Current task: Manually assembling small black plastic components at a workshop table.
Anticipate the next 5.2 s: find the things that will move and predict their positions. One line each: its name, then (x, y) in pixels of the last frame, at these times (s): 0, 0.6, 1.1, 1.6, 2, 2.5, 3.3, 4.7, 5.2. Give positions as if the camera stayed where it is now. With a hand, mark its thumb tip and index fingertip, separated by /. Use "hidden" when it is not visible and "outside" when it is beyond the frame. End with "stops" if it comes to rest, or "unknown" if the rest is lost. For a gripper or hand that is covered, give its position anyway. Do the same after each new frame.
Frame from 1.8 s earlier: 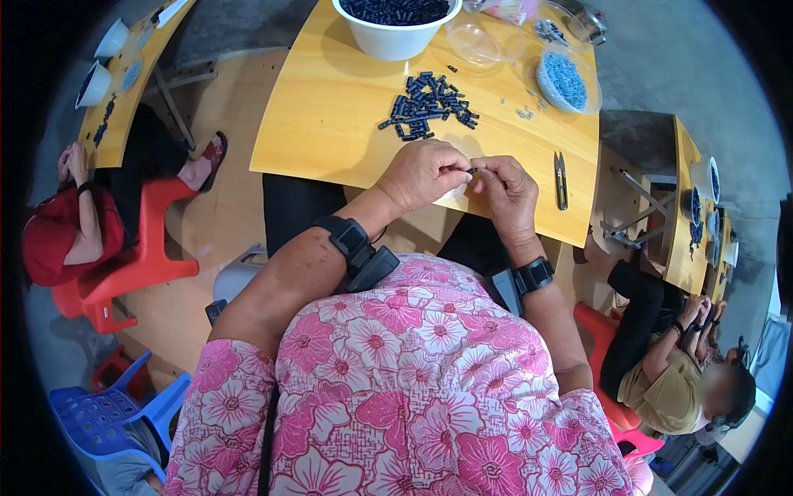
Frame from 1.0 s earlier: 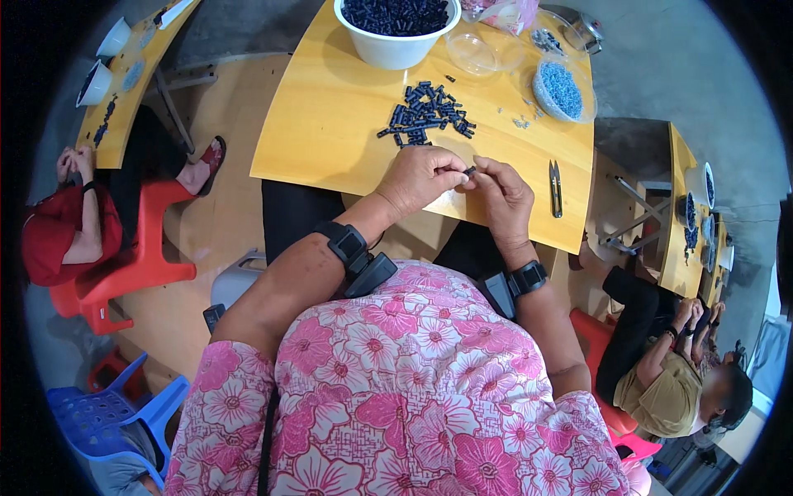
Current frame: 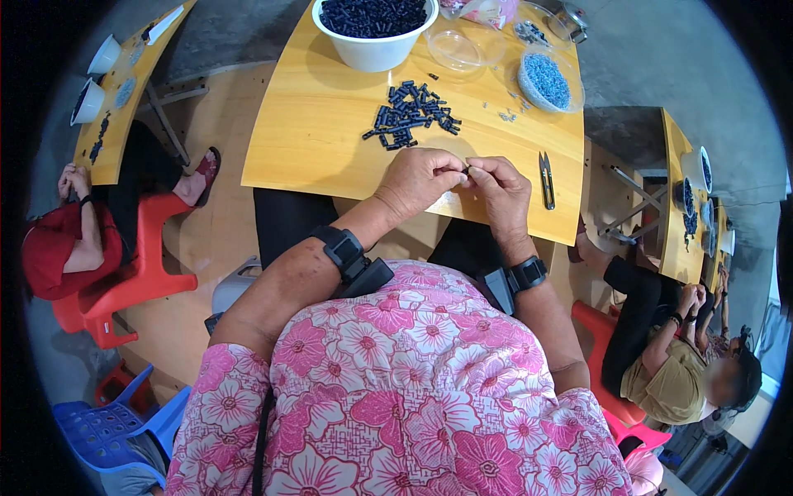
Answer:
left hand: (456, 177)/(457, 175) (462, 186)/(457, 180) (458, 185)/(453, 183) (460, 189)/(458, 182) (458, 186)/(461, 179) (455, 191)/(454, 187) (459, 175)/(457, 169) (461, 185)/(459, 181) (458, 193)/(460, 185)
right hand: (471, 171)/(467, 167) (472, 183)/(469, 177) (470, 187)/(468, 180) (482, 143)/(477, 123) (459, 125)/(452, 112) (451, 135)/(444, 127) (475, 176)/(473, 168) (454, 124)/(443, 117) (460, 126)/(448, 122)

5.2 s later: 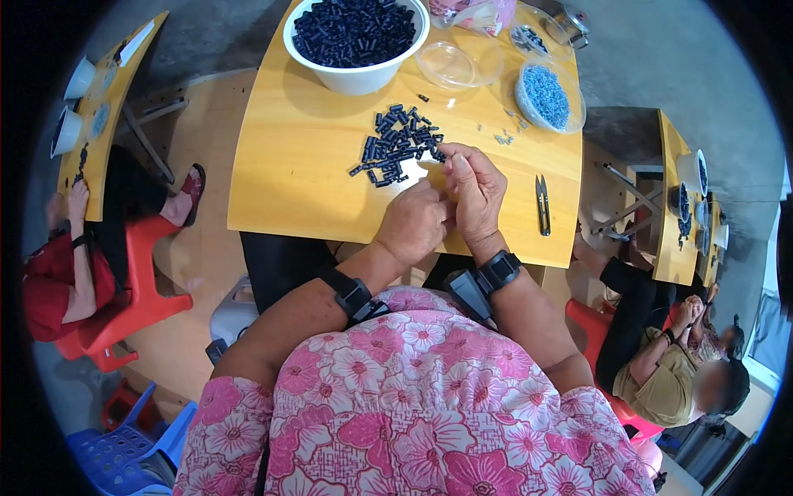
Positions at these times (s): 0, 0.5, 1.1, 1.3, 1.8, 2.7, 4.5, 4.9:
left hand: (452, 221)/(454, 212) (448, 220)/(449, 212) (454, 205)/(450, 200) (446, 206)/(447, 202) (453, 209)/(454, 207) (430, 217)/(436, 214) (439, 219)/(442, 208) (452, 218)/(455, 209)
right hand: (454, 156)/(441, 149) (454, 158)/(442, 153) (466, 210)/(460, 195) (464, 207)/(456, 195) (466, 208)/(455, 197) (557, 276)/(555, 270) (461, 205)/(457, 203) (460, 216)/(453, 215)

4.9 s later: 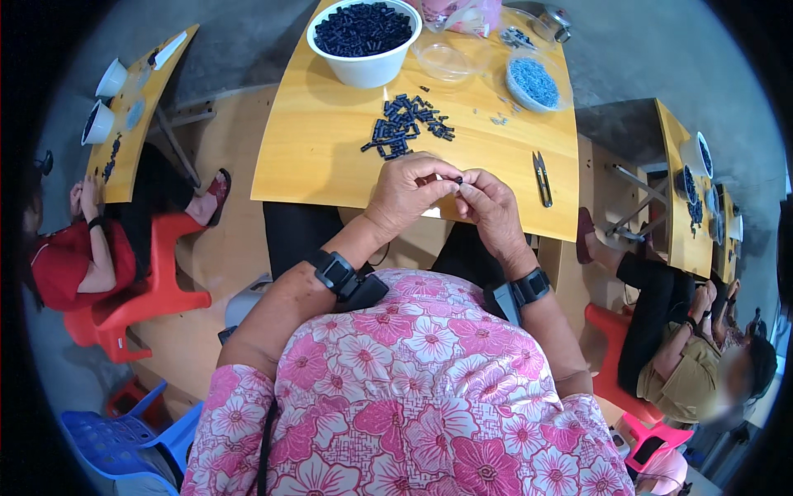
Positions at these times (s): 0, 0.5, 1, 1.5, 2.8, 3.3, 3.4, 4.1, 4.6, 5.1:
right hand: (462, 186)/(456, 187) (466, 190)/(460, 189) (478, 172)/(477, 175) (486, 119)/(478, 114) (474, 180)/(471, 174) (472, 179)/(466, 174) (472, 179)/(466, 175) (468, 185)/(463, 169) (462, 187)/(466, 169) (461, 182)/(464, 166)

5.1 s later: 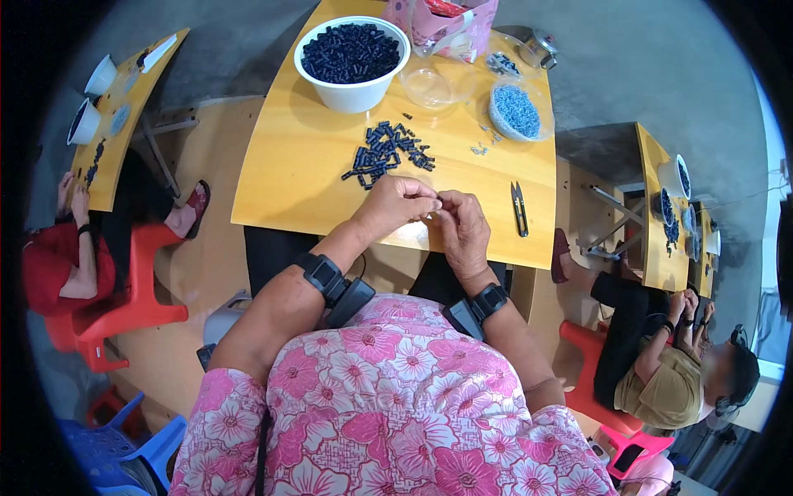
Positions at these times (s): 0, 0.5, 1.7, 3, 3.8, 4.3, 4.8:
right hand: (439, 211)/(444, 196) (448, 210)/(449, 198) (448, 160)/(444, 155) (460, 179)/(452, 171) (450, 197)/(443, 187) stops

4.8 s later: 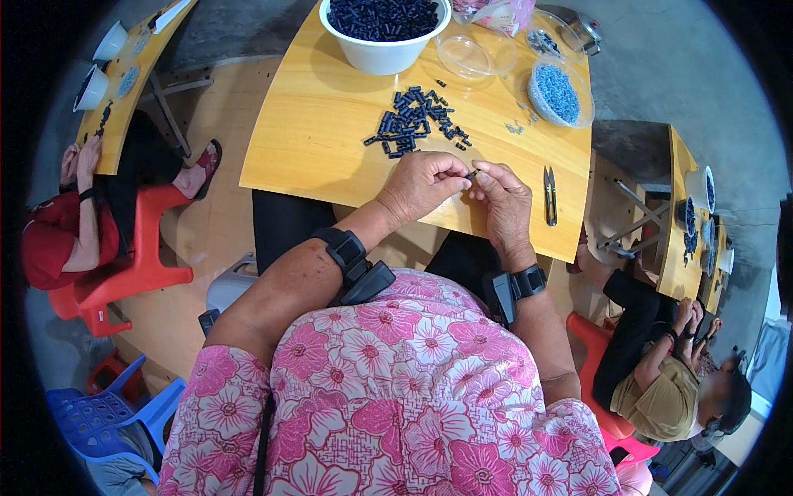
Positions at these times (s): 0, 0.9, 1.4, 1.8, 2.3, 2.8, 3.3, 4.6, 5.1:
small black plastic tube: (470, 176) (468, 178) (470, 179) (467, 179) (467, 172) (475, 208) hidden hidden hidden
left hand: (460, 181)/(460, 174) (461, 181)/(460, 179) (459, 183)/(460, 178) (460, 185)/(458, 181) (457, 179)/(460, 175) (467, 211)/(467, 204) (466, 209)/(466, 201) (460, 209)/(462, 189) (456, 210)/(463, 196)
right hand: (480, 176)/(472, 166) (476, 181)/(471, 171) (475, 184)/(472, 173) (467, 187)/(465, 179) (477, 183)/(472, 166) (493, 158)/(482, 147) (463, 147)/(453, 140) (452, 150)/(443, 147) (448, 152)/(444, 150)

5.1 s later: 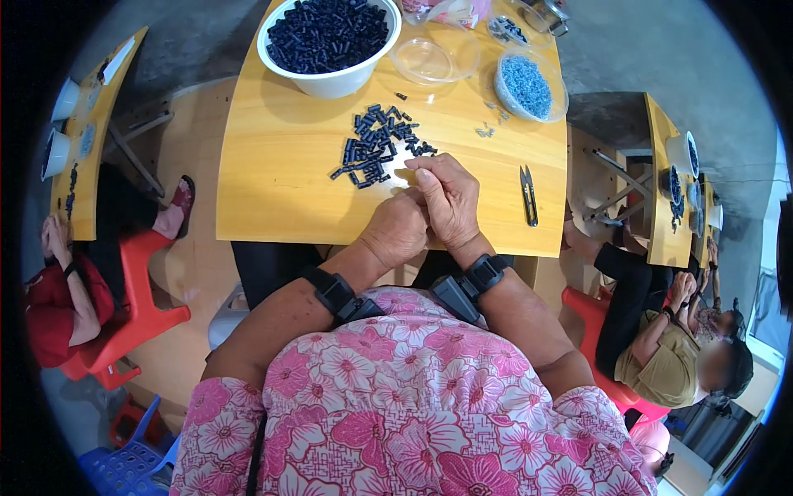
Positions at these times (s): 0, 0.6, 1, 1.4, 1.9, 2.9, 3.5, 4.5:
small black plastic tube: hidden hidden hidden hidden hidden hidden (400, 162) (449, 213)
left hand: (435, 222)/(440, 207) (445, 214)/(441, 206) (445, 213)/(441, 213) (440, 216)/(428, 213) (432, 217)/(428, 215) (433, 241)/(430, 236) (434, 240)/(430, 235) (441, 220)/(446, 210)
right hand: (417, 172)/(413, 168) (481, 178)/(467, 169) (453, 206)/(444, 199) (447, 212)/(436, 205) (546, 256)/(544, 247) (405, 161)/(401, 155) (408, 164)/(404, 155) (453, 217)/(446, 217)

